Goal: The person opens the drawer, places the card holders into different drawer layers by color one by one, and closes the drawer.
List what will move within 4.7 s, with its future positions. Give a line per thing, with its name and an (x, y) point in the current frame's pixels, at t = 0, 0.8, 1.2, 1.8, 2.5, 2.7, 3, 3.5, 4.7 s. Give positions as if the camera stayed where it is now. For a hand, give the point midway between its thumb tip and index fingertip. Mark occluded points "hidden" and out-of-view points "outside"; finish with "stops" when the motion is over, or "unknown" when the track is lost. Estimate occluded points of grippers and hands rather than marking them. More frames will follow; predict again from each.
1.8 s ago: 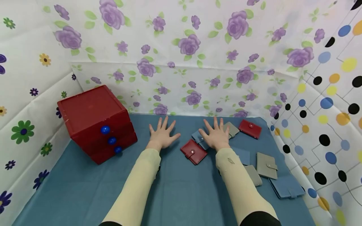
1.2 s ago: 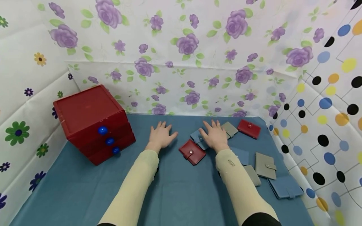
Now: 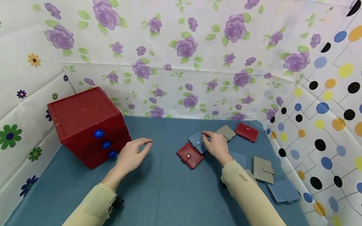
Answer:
red three-drawer cabinet: (90, 125) (90, 125) (90, 125) (90, 125) (91, 124) (91, 124) (91, 124) (105, 127) (135, 119)
red drawer with blue knob: (96, 131) (96, 131) (96, 131) (96, 131) (96, 131) (96, 131) (97, 131) (104, 138) (133, 132)
left hand: (152, 142) (95, 131) (63, 124) (57, 126) (59, 124) (59, 124) (59, 124) (70, 123) (108, 111)
right hand: (199, 133) (198, 135) (200, 138) (201, 140) (200, 140) (200, 140) (200, 140) (199, 141) (196, 142)

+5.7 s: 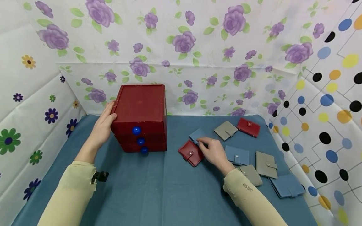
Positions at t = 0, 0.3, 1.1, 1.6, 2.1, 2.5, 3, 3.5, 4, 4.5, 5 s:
right hand: (195, 140) (194, 140) (182, 141) (156, 145) (142, 138) (137, 135) (136, 131) (133, 130) stops

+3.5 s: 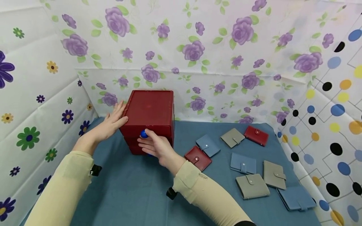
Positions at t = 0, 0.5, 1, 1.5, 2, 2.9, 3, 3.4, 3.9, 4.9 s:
red drawer with blue knob: (145, 131) (145, 131) (145, 130) (146, 130) (145, 131) (145, 134) (145, 135) (144, 137) stops
right hand: (142, 132) (142, 132) (142, 131) (142, 131) (142, 132) (141, 136) (141, 137) (142, 139) (141, 142) (140, 148)

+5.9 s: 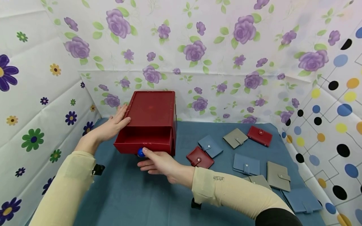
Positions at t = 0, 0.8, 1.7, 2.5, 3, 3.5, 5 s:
right hand: (141, 151) (142, 148) (141, 155) (143, 159) (151, 164) (160, 166) (188, 152)

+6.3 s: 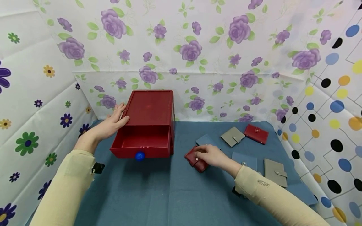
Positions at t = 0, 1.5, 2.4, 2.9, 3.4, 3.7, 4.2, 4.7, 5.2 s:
dark red card holder: (197, 159) (196, 160) (194, 158) (192, 159) (191, 158) stops
right hand: (192, 150) (195, 155) (192, 156) (193, 157) (191, 159) stops

